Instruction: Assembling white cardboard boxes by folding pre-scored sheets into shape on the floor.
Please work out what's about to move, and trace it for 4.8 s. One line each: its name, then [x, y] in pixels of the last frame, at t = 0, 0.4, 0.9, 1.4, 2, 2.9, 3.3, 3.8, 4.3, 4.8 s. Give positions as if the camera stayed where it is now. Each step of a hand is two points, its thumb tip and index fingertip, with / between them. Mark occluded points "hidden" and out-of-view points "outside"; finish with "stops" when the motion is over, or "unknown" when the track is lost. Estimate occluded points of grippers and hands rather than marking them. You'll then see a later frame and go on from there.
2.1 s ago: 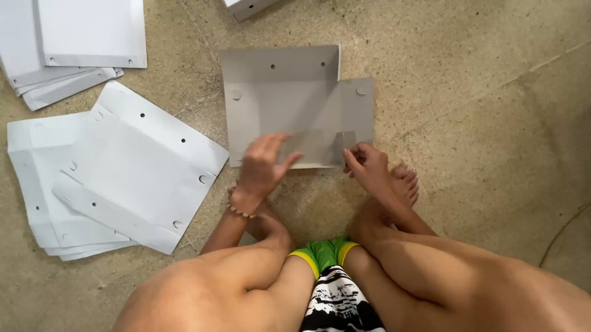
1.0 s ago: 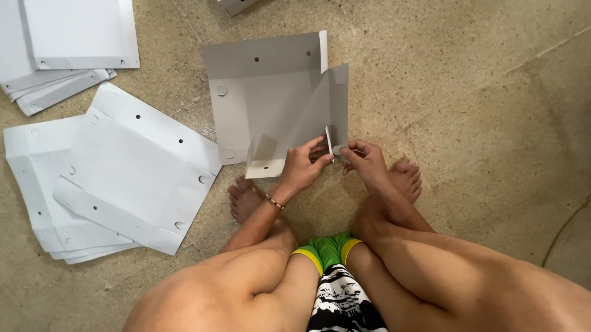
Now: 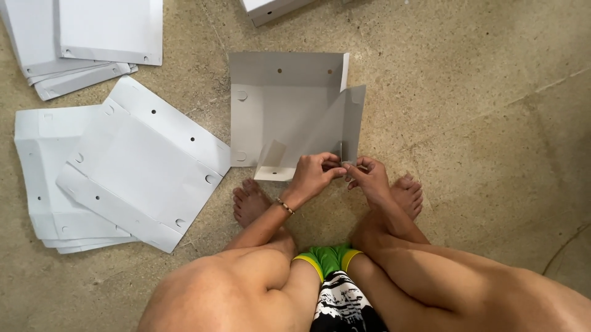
white and grey cardboard box: [295, 116] [296, 117] [295, 115] [296, 112] [296, 113] [287, 120] [304, 108] [319, 109] [316, 106] [331, 128]
left hand: [344, 170]/[339, 160] [344, 173]/[339, 162] [340, 169]/[340, 160] [341, 176]/[341, 162] [341, 175]/[341, 164] [348, 177]/[340, 159] [314, 183]/[321, 177] [306, 179]/[308, 184] [300, 175]/[301, 180] [252, 154]/[270, 121]
right hand: [346, 166]/[349, 169] [343, 168]/[350, 172] [345, 164]/[350, 168] [347, 164]/[351, 168] [347, 171]/[350, 172] [351, 172]/[343, 168] [345, 177]/[337, 165] [350, 157]/[346, 164] [347, 153]/[348, 157] [403, 129]/[379, 120]

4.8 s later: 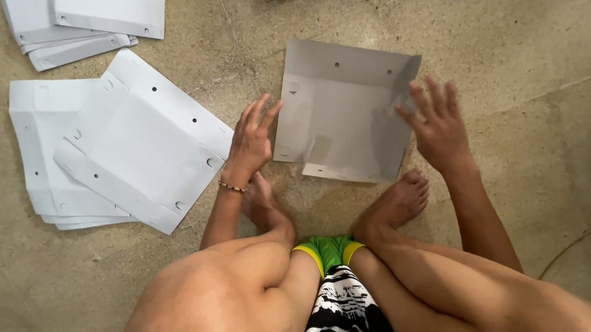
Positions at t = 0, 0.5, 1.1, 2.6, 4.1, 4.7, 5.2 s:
white and grey cardboard box: [345, 112] [340, 106] [291, 125] [290, 125] [302, 114] [309, 118] [321, 114]
left hand: [261, 135]/[282, 101] [304, 165]/[303, 167] [352, 147]/[349, 146] [342, 139]/[348, 134] [353, 155]/[349, 157] [353, 161]/[352, 164] [333, 174]/[338, 176]
right hand: [423, 116]/[399, 106] [418, 133]/[419, 119] [356, 144]/[360, 128] [355, 133]/[354, 139] [364, 163]/[375, 143] [355, 162]/[365, 166] [383, 159]/[376, 152]

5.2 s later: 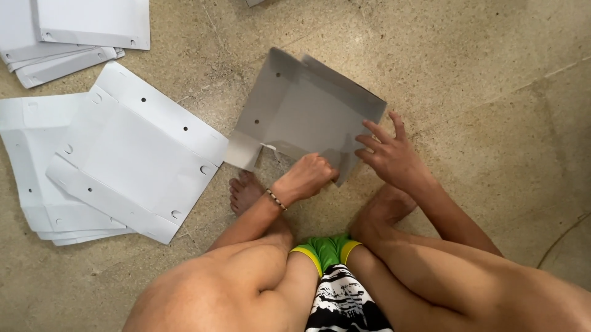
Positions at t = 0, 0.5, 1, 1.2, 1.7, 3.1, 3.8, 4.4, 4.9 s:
white and grey cardboard box: [307, 116] [312, 116] [336, 115] [336, 115] [301, 107] [290, 110] [286, 114] [278, 126] [276, 128]
left hand: [322, 175]/[327, 178] [317, 175]/[316, 180] [273, 117]/[282, 101] [295, 135]/[265, 99] [253, 100]/[227, 65] [228, 98]/[240, 69] [282, 180]/[279, 167] [290, 204]/[258, 164] [277, 192]/[256, 164]
right hand: [370, 158]/[362, 151] [367, 158]/[368, 161] [376, 148]/[374, 139] [408, 123]/[408, 103] [347, 181]/[336, 163] [336, 142]/[345, 109] [359, 109]/[358, 105] [349, 138]/[349, 131] [343, 145]/[342, 140]

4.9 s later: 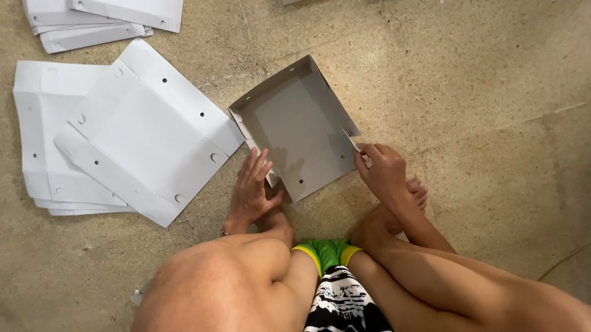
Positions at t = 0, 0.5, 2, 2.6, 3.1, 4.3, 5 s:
white and grey cardboard box: [295, 128] [340, 119] [334, 96] [333, 96] [331, 119] [324, 114] [318, 111]
left hand: [287, 191]/[272, 161] [307, 183]/[310, 142] [294, 139]/[297, 140] [301, 121]/[294, 91] [285, 138]/[277, 102] [362, 157]/[359, 128] [357, 157]/[355, 137]
right hand: [359, 152]/[359, 148] [396, 160]/[399, 168] [369, 139]/[368, 142] [369, 135]/[393, 114] [366, 157]/[380, 141] [367, 160]/[365, 157] [362, 157]/[360, 154]

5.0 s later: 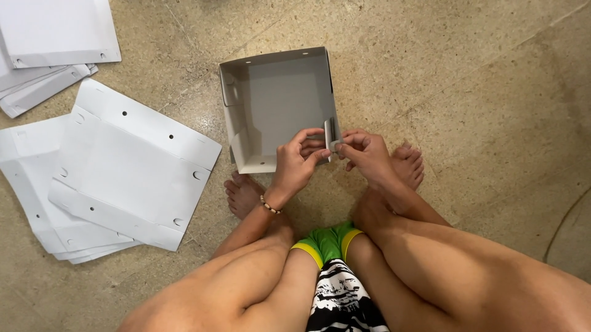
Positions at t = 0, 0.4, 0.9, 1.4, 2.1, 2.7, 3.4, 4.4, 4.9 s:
white and grey cardboard box: [278, 111] [268, 108] [262, 109] [267, 114] [329, 108] [330, 112] [326, 109] [332, 100] [330, 113]
left hand: [328, 151]/[322, 129] [327, 150]/[319, 131] [325, 144]/[315, 128] [327, 144]/[323, 129] [310, 164]/[314, 166] [307, 165]/[312, 167] [307, 164]/[310, 164] [271, 130]/[250, 108] [306, 169]/[309, 144]
right hand: [338, 147]/[336, 143] [333, 143]/[330, 138] [330, 141]/[330, 134] [335, 146]/[328, 138] [333, 161]/[334, 160] [333, 157]/[334, 161] [334, 160]/[335, 159] [392, 112]/[420, 83] [393, 119]/[391, 95]

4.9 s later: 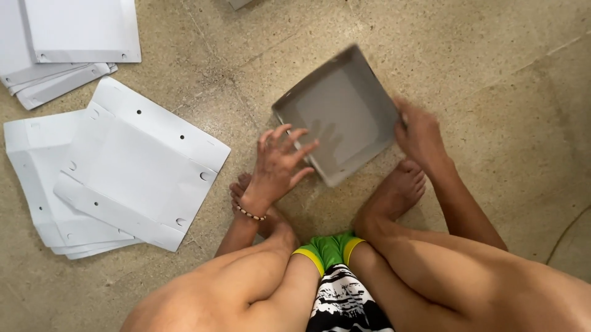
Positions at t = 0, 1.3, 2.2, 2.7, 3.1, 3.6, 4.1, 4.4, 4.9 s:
white and grey cardboard box: [338, 115] [311, 158] [308, 156] [302, 154] [299, 154] [298, 154] [297, 154] [297, 154] [292, 152]
left hand: [314, 168]/[317, 144] [360, 139]/[349, 129] [341, 134]/[347, 122] [339, 136]/[341, 119] [332, 138]/[337, 122] [338, 143]/[336, 124] [343, 147]/[336, 122] [344, 148]/[336, 125] [341, 144]/[333, 118]
right hand: [399, 122]/[397, 99] [356, 153]/[364, 135] [357, 147]/[357, 129] [353, 128]/[350, 124] [349, 128]/[347, 124] [348, 131]/[345, 129] [347, 133]/[344, 131] stops

